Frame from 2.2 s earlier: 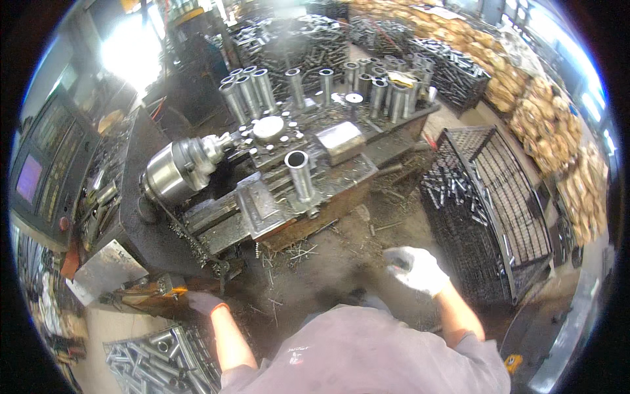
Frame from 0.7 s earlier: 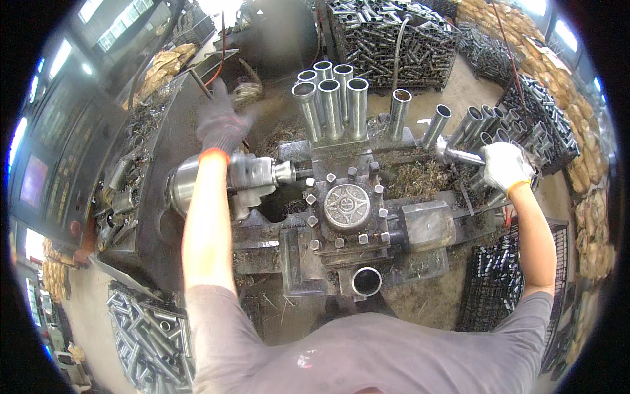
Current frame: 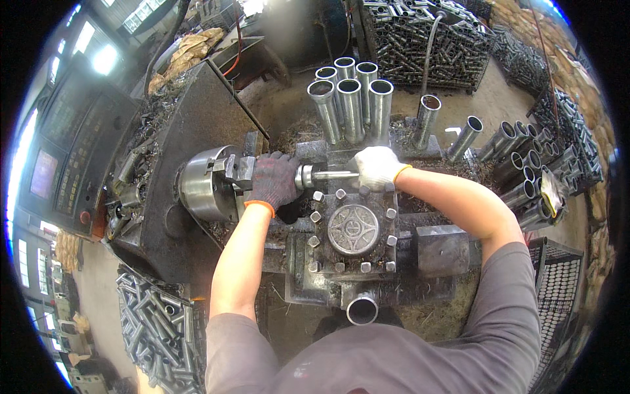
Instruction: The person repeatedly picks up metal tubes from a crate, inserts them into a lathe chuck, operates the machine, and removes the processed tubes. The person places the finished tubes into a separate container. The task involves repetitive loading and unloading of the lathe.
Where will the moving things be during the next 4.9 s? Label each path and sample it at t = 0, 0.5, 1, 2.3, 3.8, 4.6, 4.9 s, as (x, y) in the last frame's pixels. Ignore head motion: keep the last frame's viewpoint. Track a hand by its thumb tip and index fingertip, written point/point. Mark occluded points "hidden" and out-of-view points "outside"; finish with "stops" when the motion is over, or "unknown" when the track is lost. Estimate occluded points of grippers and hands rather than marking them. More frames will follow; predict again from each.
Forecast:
flared steel tube: (361, 307) (361, 307) (361, 307) (361, 307) (361, 307) (264, 305) (265, 299)
flared steel tube: (303, 176) (303, 176) (303, 176) (301, 162) (392, 339) (370, 302) (370, 302)
steel plug gauge: (337, 175) (334, 175) (336, 176) hidden (492, 205) stops
split steel clamping sleeve: hidden hidden hidden hidden (308, 298) (324, 275) (294, 283)
left hand: (297, 184)/(293, 167) (294, 183)/(292, 168) (294, 186)/(297, 163) (235, 189)/(214, 162) (322, 314)/(311, 281) (235, 274)/(268, 272) (237, 267)/(273, 261)
right hand: (358, 183)/(361, 175) (352, 182)/(354, 174) (365, 184)/(367, 174) (329, 179)/(331, 172) (367, 339)/(376, 312) (320, 295)/(331, 280) (295, 297)/(309, 281)

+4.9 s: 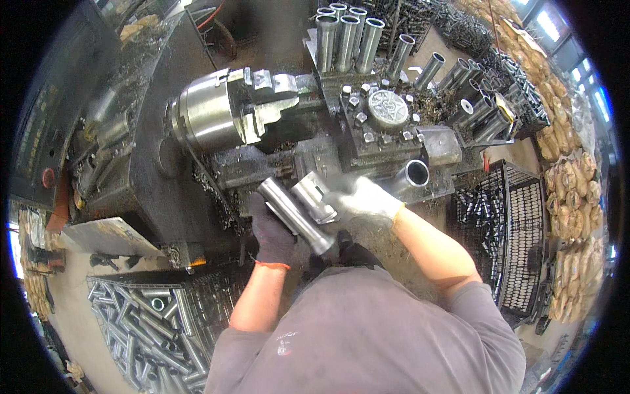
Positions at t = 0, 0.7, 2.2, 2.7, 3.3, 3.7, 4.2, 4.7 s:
flared steel tube: (295, 215) (318, 80) (305, 89) (305, 89) hidden hidden hidden hidden
flared steel tube: (408, 177) (408, 177) (408, 177) (408, 177) outside outside outside outside
split steel clamping sleeve: (315, 197) (305, 88) hidden hidden hidden hidden hidden hidden
left hand: (250, 192)/(285, 181) (253, 208)/(255, 200) (80, 135)/(58, 131) (322, 282)/(315, 277) (343, 389)/(335, 387) (409, 390)/(407, 387) (473, 363)/(479, 356) outside
right hand: (324, 206)/(325, 196) (339, 84)/(330, 71) (467, 160)/(466, 143) (418, 197)/(415, 156) (308, 382)/(285, 386) outside outside outside

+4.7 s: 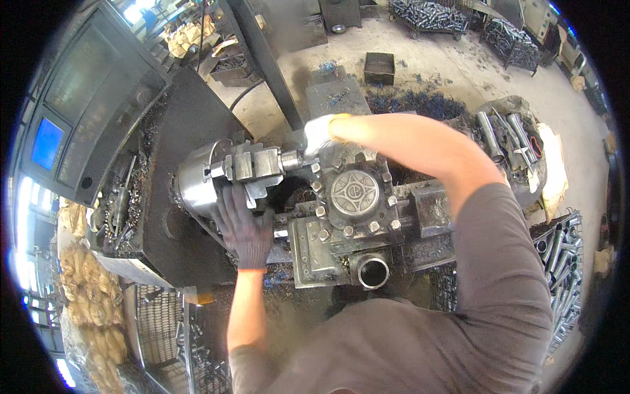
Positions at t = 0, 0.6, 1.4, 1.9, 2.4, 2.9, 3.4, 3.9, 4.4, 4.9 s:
flared steel tube: (291, 160) (291, 160) (291, 160) (291, 160) (291, 160) (291, 160) (290, 157) (316, 129) (291, 267) (461, 327)
steel plug gauge: (467, 160) (461, 158) (324, 157) (322, 156) (333, 152) (458, 142) hidden hidden hidden (473, 161)
split steel clamping sleeve: hidden hidden hidden hidden hidden hidden hidden (312, 130) (275, 251) hidden
three-jaw lathe chuck: (209, 177) (220, 183) (206, 182) (205, 181) (206, 181) (211, 179) (210, 184) (225, 178) (219, 174) (219, 174)
left hand: (263, 214)/(234, 193) (229, 170)/(228, 135) (287, 168)/(284, 157) (286, 166)/(285, 156) (290, 168)/(286, 156) (272, 166)/(268, 134) (223, 172)/(201, 155) (230, 166)/(203, 150) (282, 252)/(298, 245) (290, 246)/(302, 240)
right hand: (314, 161)/(318, 152) (463, 165)/(461, 155) (347, 161)/(345, 156) (346, 161)/(342, 157) (361, 158)/(365, 151) (457, 164)/(459, 161) (306, 169)/(309, 160) (348, 139)/(347, 114) (298, 288)/(301, 284) (444, 352)/(450, 350)

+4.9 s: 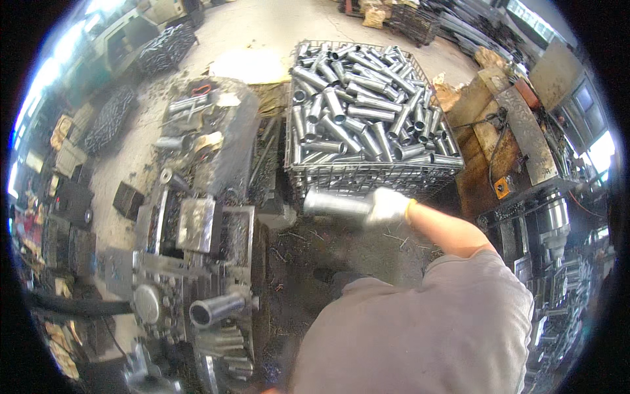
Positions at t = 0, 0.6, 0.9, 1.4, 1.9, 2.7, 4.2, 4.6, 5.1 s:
flared steel tube: (217, 309) (217, 309) (210, 310) (238, 379) (183, 368) (149, 325) (150, 361) hidden hidden
flared steel tube: (338, 205) (393, 135) hidden hidden hidden hidden hidden hidden hidden
split steel clamping sleeve: hidden hidden hidden (226, 340) (195, 363) hidden hidden hidden hidden
left hand: (216, 358)/(217, 345) (208, 337)/(210, 326) (214, 365)/(214, 348) (222, 382)/(225, 364) (195, 393)/(184, 368) outside (318, 389)/(312, 389) (494, 201)/(486, 208) (467, 167)/(463, 169)
right hand: (364, 224)/(367, 214) (383, 127)/(390, 130) (237, 312)/(210, 275) (244, 350)/(224, 342) (217, 379)/(198, 353) (160, 323)/(149, 317) (301, 376)/(292, 380) (468, 371)/(468, 372) (548, 328)/(552, 323)

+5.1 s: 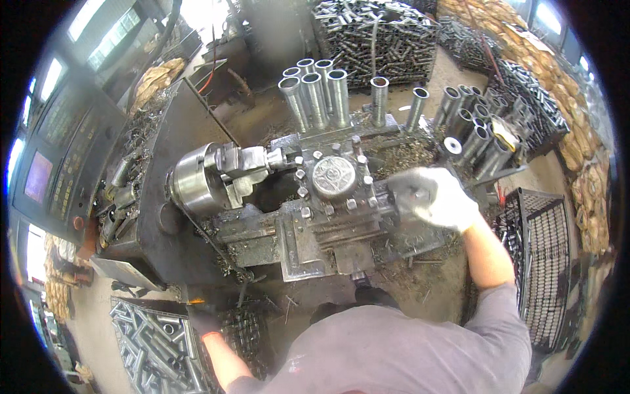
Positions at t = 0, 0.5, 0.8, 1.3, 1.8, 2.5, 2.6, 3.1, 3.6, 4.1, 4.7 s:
flared steel tube: (276, 158) (276, 158) (276, 158) (276, 158) (279, 163) (296, 131) (278, 133) (295, 266) (359, 244) (353, 250) (353, 250)
flared steel tube: (339, 97) (342, 98) (308, 86) (203, 159) (307, 240) (289, 233) (289, 233) (289, 233) (289, 233) (244, 254) (217, 244)
split steel clamping sleeve: hidden hidden hidden hidden hidden (295, 133) (292, 135) (296, 285) (292, 264) (303, 256) (251, 241)
left hand: (188, 304)/(193, 297) (218, 204)/(194, 176) (215, 180)/(212, 147) (240, 161)/(223, 147) (322, 245)/(309, 226) (220, 182)/(194, 167) (224, 193)/(201, 176) (277, 267)/(288, 263) (306, 255)/(280, 229) (217, 244)/(242, 233) (266, 207)/(279, 200)
right hand: (399, 197)/(391, 178) (340, 90)/(346, 84) (316, 88)/(322, 79) (288, 144)/(272, 130) (296, 160)/(294, 149) (324, 140)/(325, 117) (315, 153)/(316, 122) (314, 300)/(327, 289) (350, 262)/(360, 243) (302, 272)/(309, 260) (263, 256)/(249, 204)

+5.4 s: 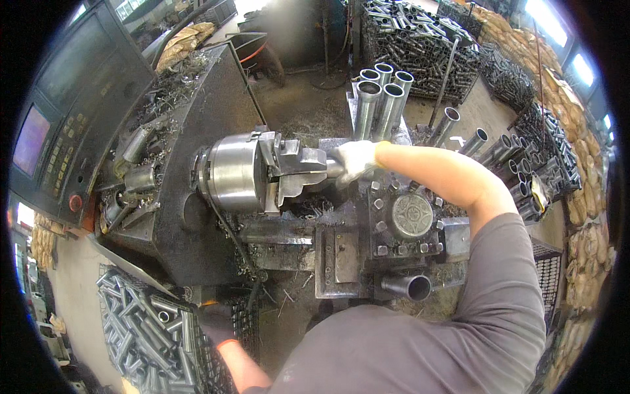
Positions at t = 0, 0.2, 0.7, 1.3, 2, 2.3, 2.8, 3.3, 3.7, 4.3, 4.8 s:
flared steel tube: (406, 287) (406, 287) (406, 287) (406, 287) (325, 344) outside outside stops
left hand: (198, 308)/(209, 306) (195, 306)/(204, 304) (162, 292)/(148, 288) (133, 210)/(106, 192) outside outside outside outside outside unknown
right hand: (349, 186)/(348, 168) (353, 185)/(358, 172) (438, 178)/(439, 153) (459, 288)/(463, 269) (328, 341)/(332, 325) outside outside unknown

